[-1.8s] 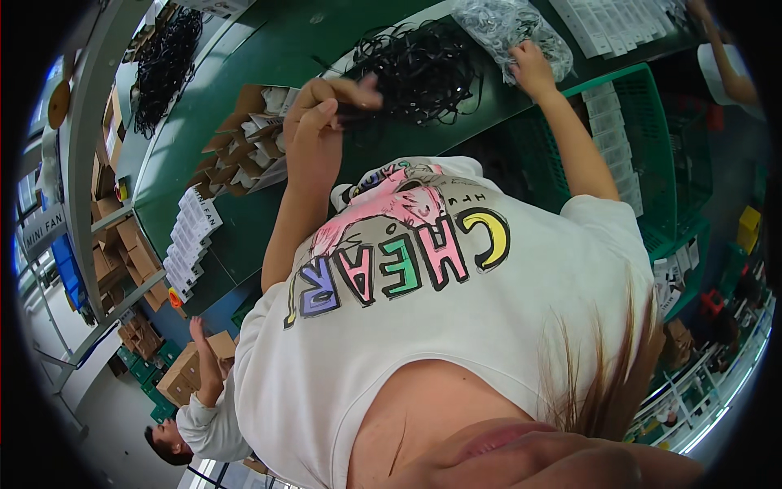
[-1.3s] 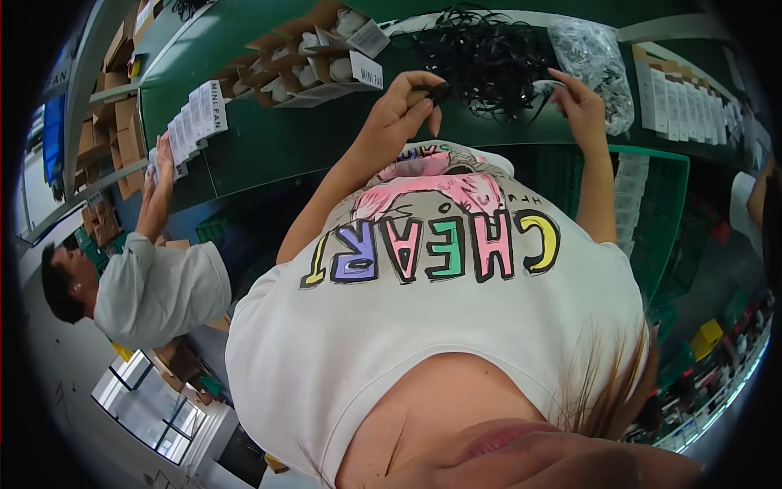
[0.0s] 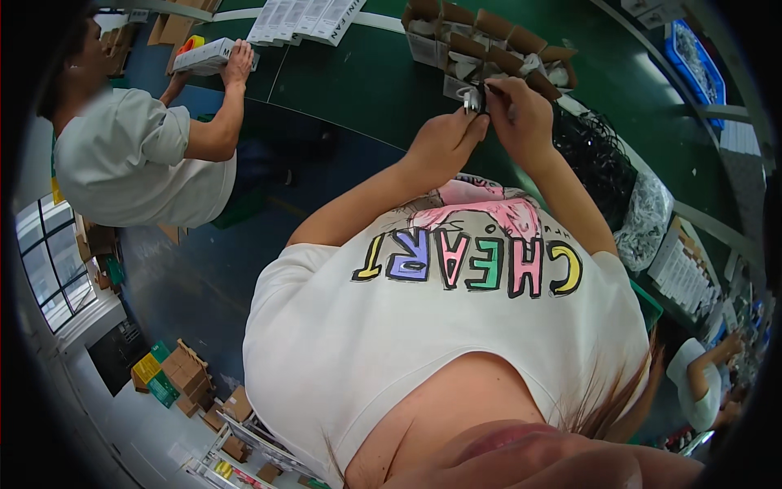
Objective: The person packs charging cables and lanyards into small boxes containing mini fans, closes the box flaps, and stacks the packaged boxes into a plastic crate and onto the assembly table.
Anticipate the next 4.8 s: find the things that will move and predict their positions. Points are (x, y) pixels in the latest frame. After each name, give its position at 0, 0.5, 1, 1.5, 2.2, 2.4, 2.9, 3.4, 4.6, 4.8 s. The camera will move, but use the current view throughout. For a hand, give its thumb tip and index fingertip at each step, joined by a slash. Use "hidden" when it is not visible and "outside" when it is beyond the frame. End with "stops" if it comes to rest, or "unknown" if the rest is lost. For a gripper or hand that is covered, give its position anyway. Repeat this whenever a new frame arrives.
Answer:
black lanyard: (481, 100) (457, 116) (463, 79) (460, 82) hidden hidden hidden hidden hidden hidden
coiled white charging cable: (469, 99) (454, 129) (466, 87) (456, 91) hidden hidden hidden hidden hidden hidden
white mini fan box: (462, 73) (462, 73) (463, 67) (465, 78) (452, 74) (431, 83) (423, 99) (421, 100) (416, 98) (418, 93)
left hand: (482, 127)/(475, 130) (452, 110)/(436, 107) (456, 51)/(443, 31) (450, 81)/(465, 62) (447, 73)/(451, 53) (431, 91)/(438, 68) (412, 101)/(419, 77) (419, 117)/(423, 98) (402, 93)/(407, 77) (406, 86)/(412, 77)
right hand: (486, 97)/(490, 87) (475, 114)/(469, 108) (480, 76)/(480, 70) (473, 84)/(474, 74) (447, 106)/(446, 87) (436, 102)/(432, 81) (439, 126)/(437, 96) (443, 118)/(440, 96) (432, 115)/(427, 94) (420, 117)/(415, 101)

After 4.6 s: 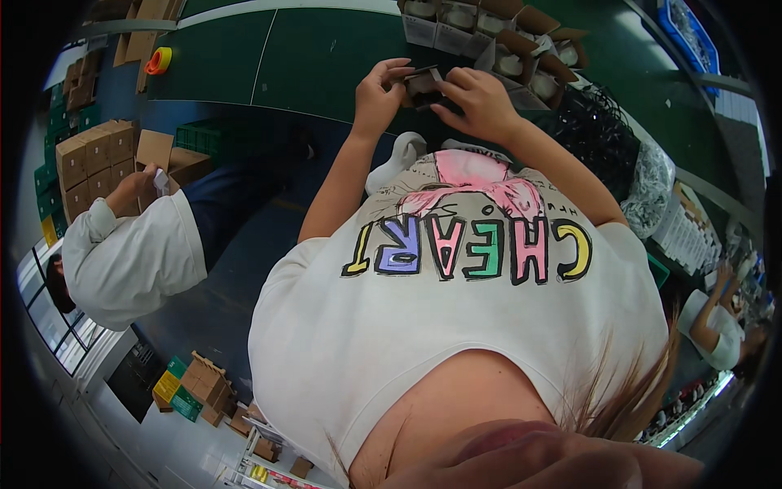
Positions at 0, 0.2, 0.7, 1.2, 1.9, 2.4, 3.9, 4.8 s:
white mini fan box: (422, 87) (424, 81) (426, 84) (437, 92) (431, 87) (418, 89) (307, 34) (307, 34)
black lanyard: hidden hidden hidden hidden hidden hidden (723, 233) (639, 182)
left hand: (403, 82)/(407, 63) (408, 74)/(412, 63) (402, 73)/(408, 67) (416, 91)/(433, 75) (437, 103)/(434, 76) (428, 110)/(410, 75) (687, 239)/(686, 232) (642, 178)/(635, 194)
right hand: (441, 105)/(436, 83) (427, 106)/(420, 90) (440, 101)/(433, 80) (454, 107)/(448, 75) (452, 106)/(451, 79) (463, 117)/(450, 97) unknown

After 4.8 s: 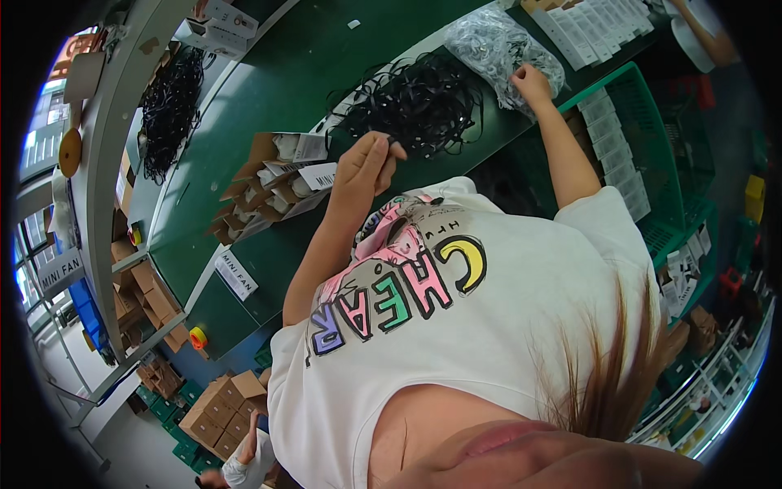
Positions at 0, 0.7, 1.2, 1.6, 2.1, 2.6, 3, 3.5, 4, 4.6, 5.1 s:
black lanyard: (386, 147) (250, 404) (321, 202) (326, 216) (283, 185) (289, 222) (294, 202) (322, 212) (290, 216) (295, 206) hidden
coiled white charging cable: hidden (507, 91) (510, 106) (461, 88) (292, 196) (295, 205) (304, 214) (313, 223) (288, 225) hidden hidden
white mini fan box: (293, 186) (293, 186) (293, 186) (293, 186) (293, 186) (293, 186) (293, 186) (293, 186) (280, 201) (288, 206) (287, 210)
left hand: (382, 141)/(401, 155) (235, 442)/(231, 447) (315, 201)/(328, 189) (328, 170)/(326, 149) (279, 198)/(261, 170) (289, 225)/(297, 227) (299, 219)/(296, 220) (315, 238)/(325, 222) (282, 201)/(263, 196) (291, 199)/(287, 181) (290, 202)/(290, 192)
right hand: (509, 77)/(516, 74) (511, 88)/(517, 85) (509, 107)/(514, 109) (466, 97)/(463, 93) (300, 195)/(282, 181) (291, 228)/(283, 226) (305, 208)/(294, 199) (328, 213)/(316, 210) (298, 209)/(287, 207) (304, 191)/(292, 193) (312, 231)/(305, 221)

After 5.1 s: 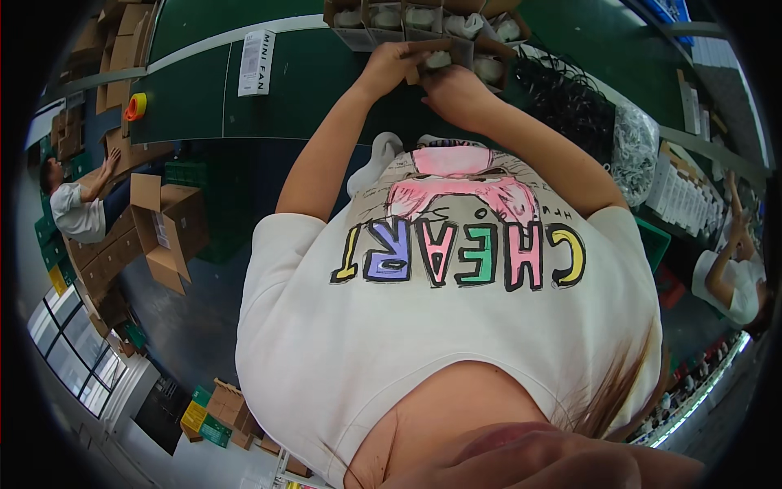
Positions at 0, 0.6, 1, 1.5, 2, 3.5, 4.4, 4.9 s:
white mini fan box: (431, 62) (408, 85) (412, 81) (418, 82) (411, 86) (266, 70) stops
black lanyard: hidden hidden hidden hidden hidden hidden (691, 165) (531, 151)
left hand: (425, 57)/(429, 50) (398, 85)/(407, 71) (416, 98)/(407, 66) (419, 102)/(416, 71) (414, 111)/(410, 72) (323, 13)/outside (620, 128)/(604, 123) (553, 112)/(547, 120)
right hand: (425, 102)/(426, 87) (433, 98)/(430, 79) (434, 94)/(430, 68) (446, 109)/(434, 86) (442, 106)/(424, 95) (510, 102)/(513, 96) (740, 199)/(731, 182) (598, 165)/(598, 170)

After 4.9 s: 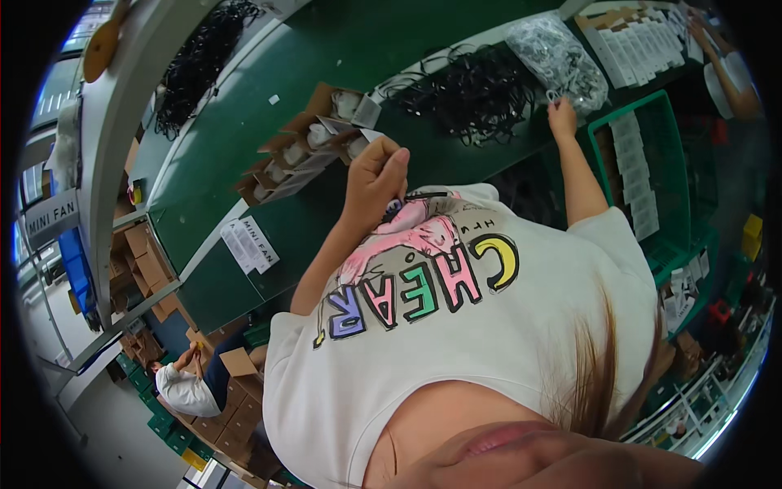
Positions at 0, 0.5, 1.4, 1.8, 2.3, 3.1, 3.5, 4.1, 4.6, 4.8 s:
black lanyard: (412, 196) (395, 115) (401, 209) (381, 187) (385, 169) (368, 165) (368, 164) hidden hidden hidden
coiled white charging cable: (553, 98) (369, 128) (403, 223) (380, 202) (382, 177) (372, 174) (367, 173) hidden hidden hidden
left hand: (400, 151)/(405, 160) (380, 137)/(377, 120) (401, 196)/(394, 199) (375, 177)/(383, 175) (355, 144)/(352, 136) (352, 145)/(335, 137) (368, 159)/(358, 140) (358, 152)/(358, 139) (348, 160)/(344, 145) (368, 154)/(355, 138)
right hand: (547, 100)/(552, 103) (386, 149)/(372, 134) (409, 208)/(405, 207) (390, 192)/(380, 190) (398, 167)/(386, 161) (382, 160)/(369, 156) (380, 159)/(365, 151) (384, 169)/(376, 160) (389, 166)/(377, 148) (394, 160)/(379, 149)

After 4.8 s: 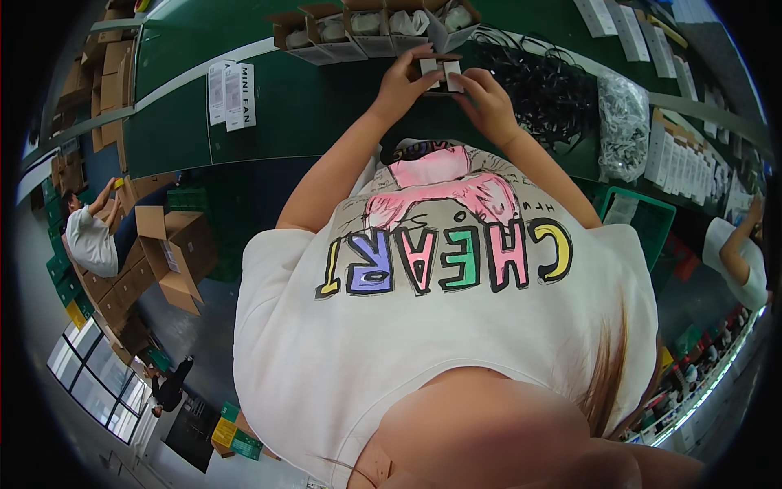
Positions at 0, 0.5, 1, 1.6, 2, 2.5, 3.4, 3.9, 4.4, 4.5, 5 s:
white mini fan box: (441, 75) (447, 75) (450, 72) (438, 81) (306, 103) (228, 94) stops
black lanyard: hidden hidden hidden hidden hidden hidden (585, 40) (564, 38) (701, 108) (666, 102) (523, 117)
left hand: (436, 73)/(433, 51) (446, 92)/(444, 62) (445, 92)/(441, 59) (435, 118)/(433, 68) (315, 123)/(286, 98) (242, 6)/outside (570, 308)/(603, 287) (591, 422)/(617, 420) (673, 104)/(662, 100) (616, 69)/(601, 88) (515, 102)/(504, 113)
right hand: (459, 96)/(458, 77) (466, 92)/(466, 65) (464, 92)/(468, 73) (443, 103)/(447, 64) (412, 119)/(408, 114) (533, 52)/(537, 35) (606, 25)/(610, 22) (581, 31)/(582, 27) unknown

